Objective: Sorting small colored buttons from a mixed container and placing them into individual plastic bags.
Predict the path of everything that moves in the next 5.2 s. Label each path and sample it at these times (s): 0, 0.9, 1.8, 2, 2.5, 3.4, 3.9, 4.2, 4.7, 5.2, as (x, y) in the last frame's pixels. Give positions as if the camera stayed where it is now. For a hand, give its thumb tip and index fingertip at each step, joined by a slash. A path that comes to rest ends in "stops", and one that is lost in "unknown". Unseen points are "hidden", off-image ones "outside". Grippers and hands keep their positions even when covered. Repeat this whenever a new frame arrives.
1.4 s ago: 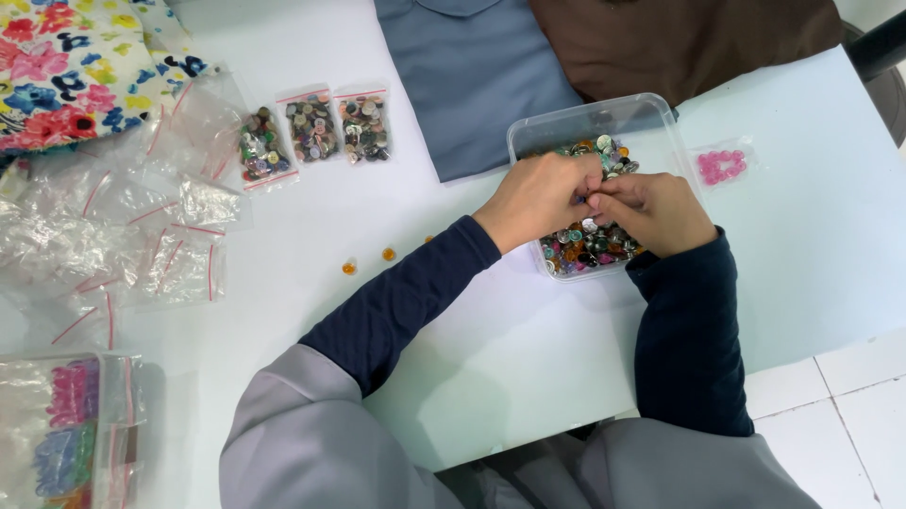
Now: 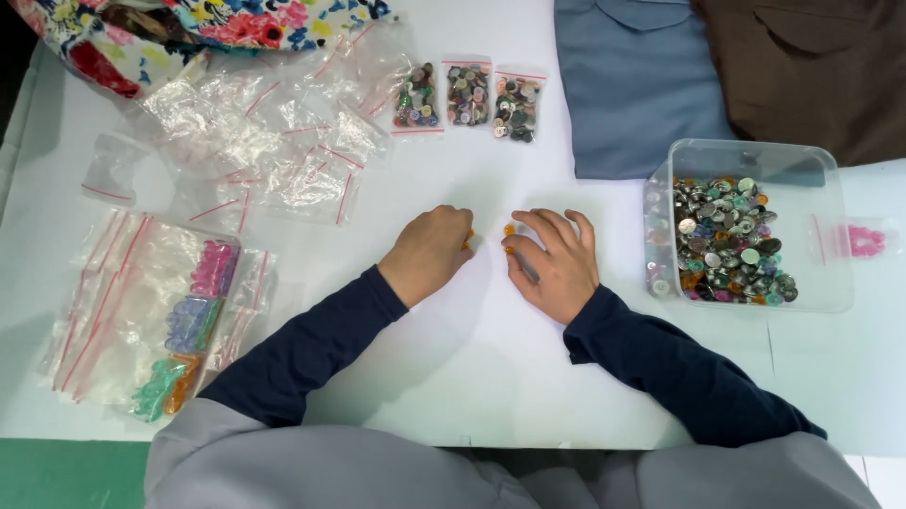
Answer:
small orange button: (467, 240) (470, 232) (538, 238) stops
small orange button: (510, 249) (514, 230) (583, 240) stops
small orange button: hidden hidden hidden hidden hidden hidden (715, 194) (574, 191) (409, 235) (407, 235)
small orange button: hidden hidden hidden hidden hidden hidden hidden (719, 195) (452, 228) (426, 229)
left hand: (461, 250)/(460, 236) (467, 242)/(471, 223) (488, 221)/(485, 189) (590, 225)/(586, 189) (682, 246)/(694, 242) (693, 228)/(681, 236) (725, 202)/(724, 191) (579, 199)/(583, 189) (407, 241)/(406, 211) (406, 246)/(392, 204)
right hand: (512, 253)/(507, 245) (515, 243)/(502, 234) (568, 238)/(554, 214) (675, 234)/(717, 187) (697, 275)/(711, 242) (692, 276)/(691, 262) (731, 232)/(727, 221) (728, 198)/(734, 179) (451, 231)/(442, 222) (421, 235)/(417, 225)

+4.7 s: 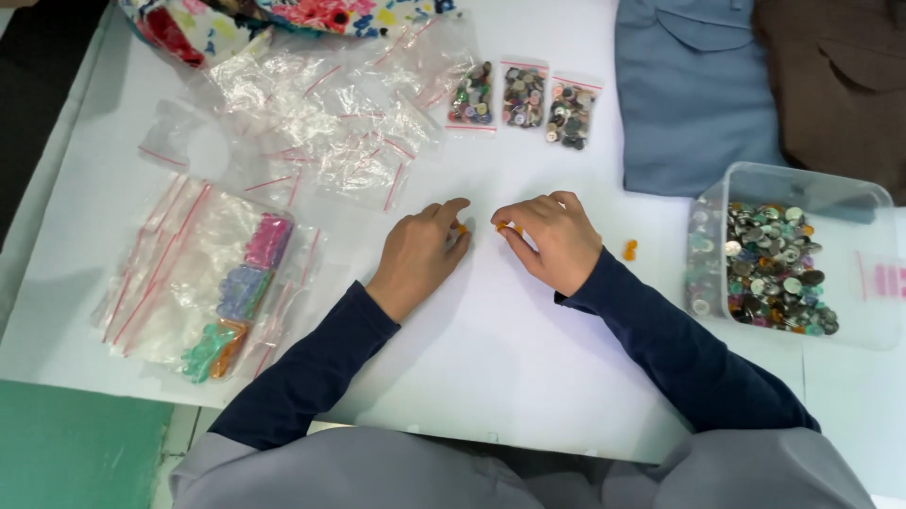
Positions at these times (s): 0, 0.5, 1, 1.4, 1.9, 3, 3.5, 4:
small orange button: (462, 229) (459, 229) hidden hidden hidden hidden hidden (443, 228)
small orange button: (501, 226) (472, 225) (470, 225) stops
small clear zip bag: hidden hidden (376, 185) (360, 196) (394, 210) (467, 236) (458, 227) (399, 199)
left hand: (461, 234)/(463, 205) (458, 239)/(450, 196) (386, 226)/(377, 192) (376, 233)/(361, 200) (396, 220)/(394, 210) (475, 224)/(475, 216) (447, 202)/(474, 193) (375, 159)/(417, 156)
right hand: (506, 229)/(499, 219) (473, 230)/(469, 220) (407, 223)/(391, 191) (382, 212)/(379, 185) (412, 222)/(397, 203) (482, 223)/(479, 215) (489, 226)/(482, 227) (479, 208)/(470, 175)

